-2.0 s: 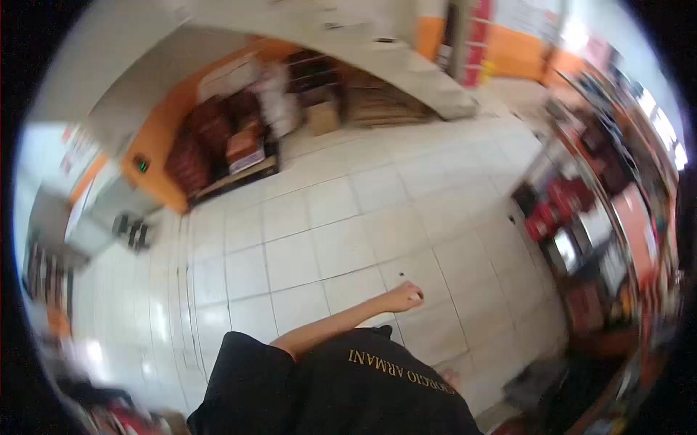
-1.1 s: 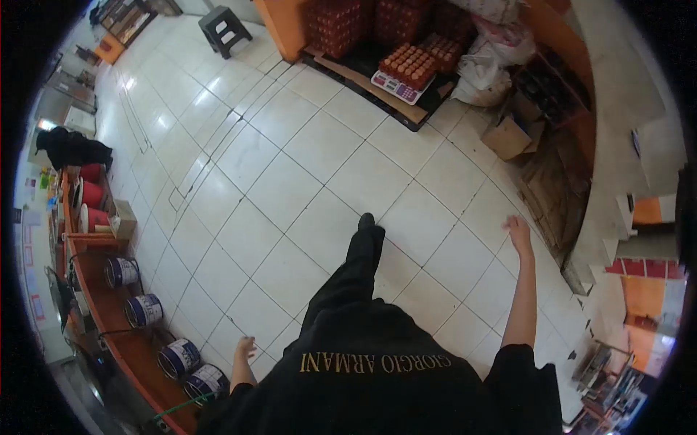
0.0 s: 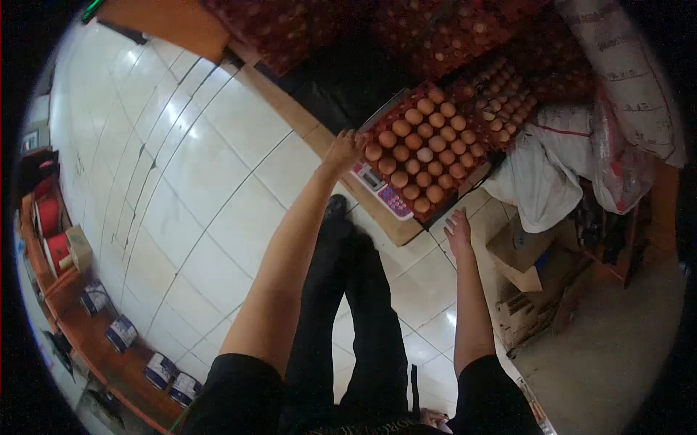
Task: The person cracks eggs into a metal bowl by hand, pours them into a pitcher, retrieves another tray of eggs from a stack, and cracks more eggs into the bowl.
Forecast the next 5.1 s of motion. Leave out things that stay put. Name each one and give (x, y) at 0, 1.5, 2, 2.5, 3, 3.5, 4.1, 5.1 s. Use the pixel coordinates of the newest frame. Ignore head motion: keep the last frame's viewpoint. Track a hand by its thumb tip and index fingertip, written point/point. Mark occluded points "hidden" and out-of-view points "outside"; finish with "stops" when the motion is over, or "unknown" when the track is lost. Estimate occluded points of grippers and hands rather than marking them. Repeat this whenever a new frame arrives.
red plastic tray of eggs: (425, 150) (277, 425) outside outside outside outside outside outside
brown egg: hidden (291, 434) outside outside outside outside outside outside
brown egg: hidden (277, 421) outside outside outside outside outside outside
brown egg: hidden (269, 398) outside outside outside outside outside outside
left hand: (366, 133)/(363, 131) (214, 414)/(235, 390) outside outside outside outside outside outside
right hand: (460, 204)/(455, 206) (333, 402)/(345, 363) outside outside outside outside outside outside

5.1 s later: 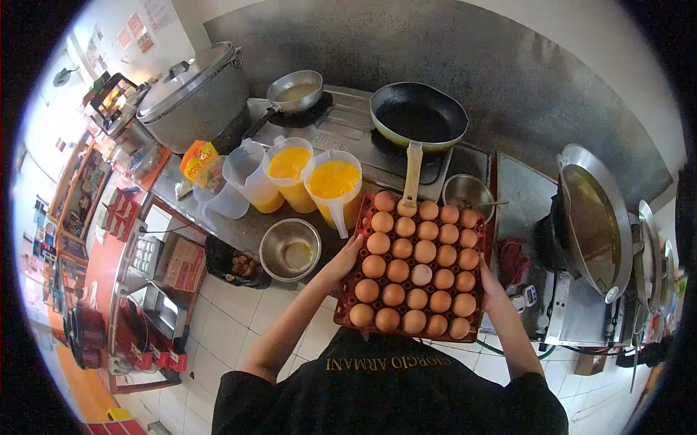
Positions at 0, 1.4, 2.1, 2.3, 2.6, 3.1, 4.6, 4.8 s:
brown egg: (362, 315) (364, 320) (362, 309) (361, 308) (361, 307) (360, 307) (290, 238) (290, 237)
brown egg: (388, 320) (388, 321) (386, 313) (383, 312) (383, 310) (383, 310) (276, 234) (279, 235)
left hand: (361, 230)/(369, 230) (366, 236)/(365, 240) (360, 230)/(358, 237) (344, 228)/(345, 238) (352, 259)/(345, 249) (357, 286)/(355, 267) (276, 245)/(283, 220) (272, 242)/(280, 217)
right hand: (480, 248)/(457, 251) (467, 253)/(455, 263) (471, 259)/(464, 270) (471, 258)/(466, 265) (490, 251)/(499, 238) (449, 286)/(461, 265) (269, 241)/(274, 221) (271, 238)/(285, 225)

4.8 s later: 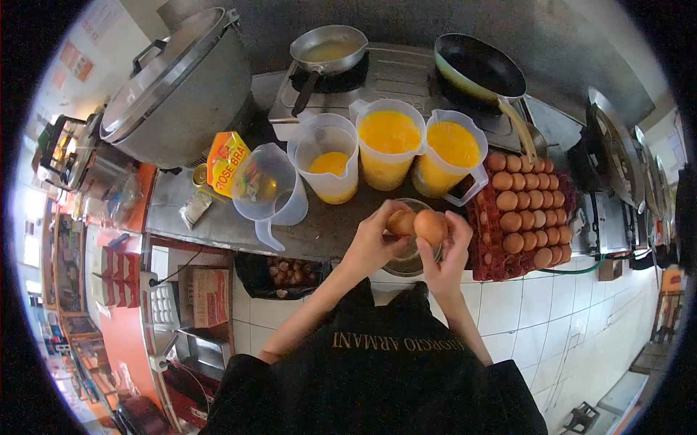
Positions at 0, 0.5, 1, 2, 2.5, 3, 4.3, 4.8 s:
brown egg: (401, 223) (393, 222) (400, 221) (398, 222) (306, 239) (337, 254) (407, 235) (396, 228)
brown egg: (430, 226) (420, 224) (426, 224) (422, 228) (336, 269) hidden hidden hidden
brown egg: (513, 243) (513, 243) (513, 243) (513, 243) (513, 243) hidden (441, 232) (420, 231)
left hand: (407, 238)/(407, 204) (410, 233)/(414, 208) (411, 229)/(417, 208) (407, 232)/(411, 210) (319, 245)/(312, 223) (349, 266)/(347, 235) (413, 247)/(416, 218) (407, 238)/(414, 215)
right hand: (422, 234)/(438, 212) (418, 234)/(427, 210) (426, 235)/(432, 208) (427, 238)/(424, 207) (334, 277)/(331, 257) (486, 252)/(486, 234) (432, 239)/(445, 219) (418, 238)/(426, 217)

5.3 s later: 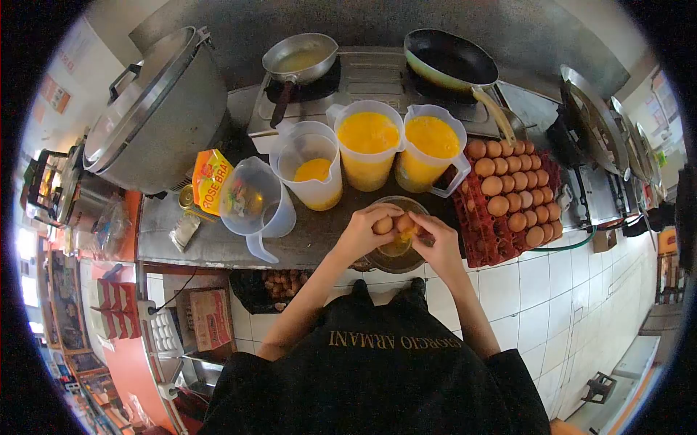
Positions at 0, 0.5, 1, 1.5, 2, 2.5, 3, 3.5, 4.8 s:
brown egg: (382, 225) (364, 217) (282, 252) (347, 242) (402, 235) (399, 232) (402, 222) (404, 221) (289, 294)
brown egg: (498, 206) (498, 206) (498, 206) (496, 205) (445, 239) (426, 237) (423, 232) (428, 231) hidden
left hand: (393, 232)/(399, 209) (381, 220)/(376, 202) (305, 253)/(291, 227) (352, 256)/(348, 225) (404, 249)/(406, 218) (397, 239)/(405, 214) (393, 230)/(402, 207) (394, 229)/(407, 205) (301, 295)/(300, 286)
right hand: (414, 235)/(413, 209) (410, 232)/(419, 205) (304, 296)/(304, 270) (503, 215)/(499, 194) (429, 246)/(444, 222) (417, 238)/(426, 215) (408, 232)/(411, 208) (416, 230)/(416, 206) (528, 239)/(545, 225)

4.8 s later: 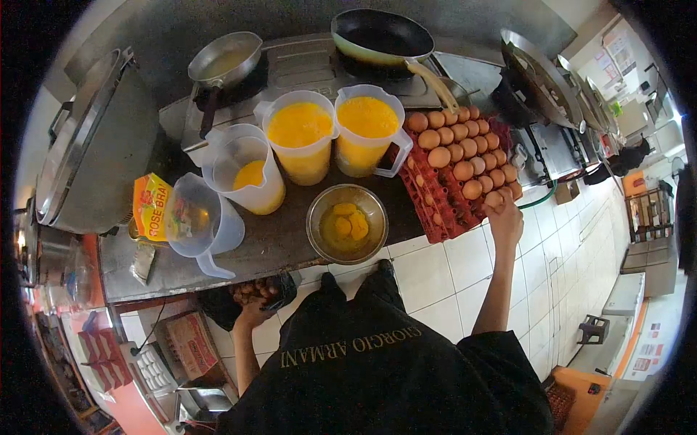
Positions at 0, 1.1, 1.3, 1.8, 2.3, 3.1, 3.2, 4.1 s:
brown egg: hidden (339, 226) (337, 226) (327, 227) (327, 222) (324, 225) (306, 226) (259, 255)
brown egg: (493, 200) (368, 217) (384, 224) (360, 214) (358, 210) (363, 210) (369, 205) hidden
left hand: (269, 302)/(267, 293) (353, 233)/(349, 205) (349, 231)/(347, 204) (350, 225)/(350, 195) (348, 224)/(345, 198) (344, 226)/(344, 201) (334, 223)/(330, 201) (291, 256)/(269, 230)
right hand: (487, 204)/(502, 188) (357, 230)/(358, 201) (363, 231)/(378, 197) (368, 209)/(360, 200) (357, 224)/(360, 194) (360, 222)/(360, 192) (365, 214)/(371, 188) (460, 187)/(463, 168)

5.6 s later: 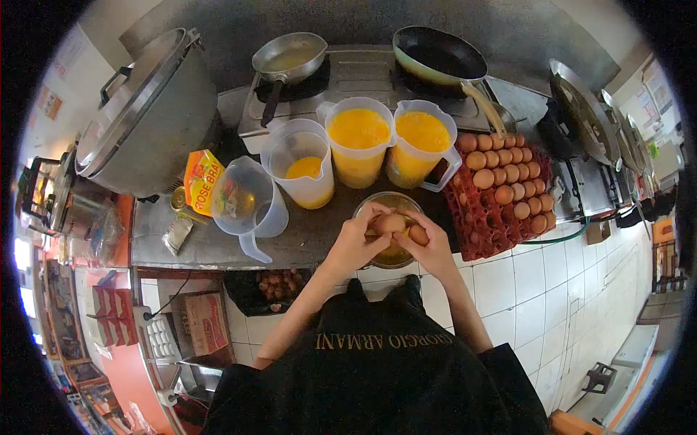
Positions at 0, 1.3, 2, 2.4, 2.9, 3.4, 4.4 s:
brown egg: (391, 224) (381, 210) (284, 289) hidden hidden hidden hidden
brown egg: (418, 234) (444, 225) (461, 223) (472, 221) (435, 229) (424, 215) (402, 219)
brown egg: (484, 178) (484, 178) (483, 178) (446, 208) (394, 220) (389, 223) (381, 224)
left hand: (389, 232)/(388, 210) (386, 220)/(384, 196) (288, 292)/(272, 279) (358, 241)/(373, 229) (397, 232)/(400, 201) (393, 233)/(390, 205) (392, 231)/(392, 206)
right hand: (399, 232)/(406, 210) (428, 217)/(430, 207) (476, 179)/(492, 172) (441, 222)/(453, 191) (419, 235)/(437, 207) (425, 217)/(428, 198) (398, 231)/(405, 205)

